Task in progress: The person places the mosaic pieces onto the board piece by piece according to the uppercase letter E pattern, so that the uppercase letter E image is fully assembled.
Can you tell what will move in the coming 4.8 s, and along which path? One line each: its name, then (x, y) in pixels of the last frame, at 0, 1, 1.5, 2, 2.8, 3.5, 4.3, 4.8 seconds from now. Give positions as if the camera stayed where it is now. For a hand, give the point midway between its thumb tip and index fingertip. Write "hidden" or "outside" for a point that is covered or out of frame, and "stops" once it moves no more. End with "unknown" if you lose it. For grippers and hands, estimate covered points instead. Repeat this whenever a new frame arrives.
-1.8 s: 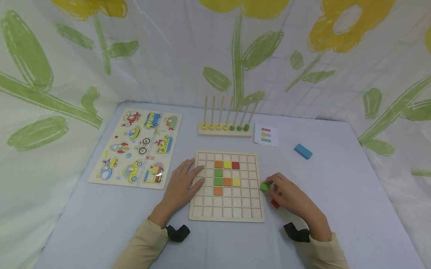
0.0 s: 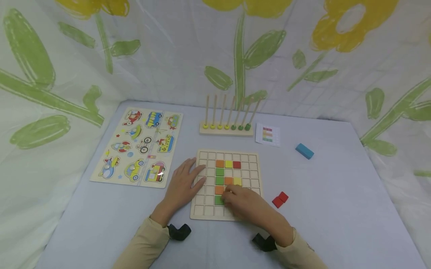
red square mosaic tile: (283, 197) (285, 198) (281, 192) (242, 199) (228, 201) stops
right hand: (223, 203) (283, 200) (278, 197) (241, 204) (226, 204) (226, 204) (275, 202) unknown

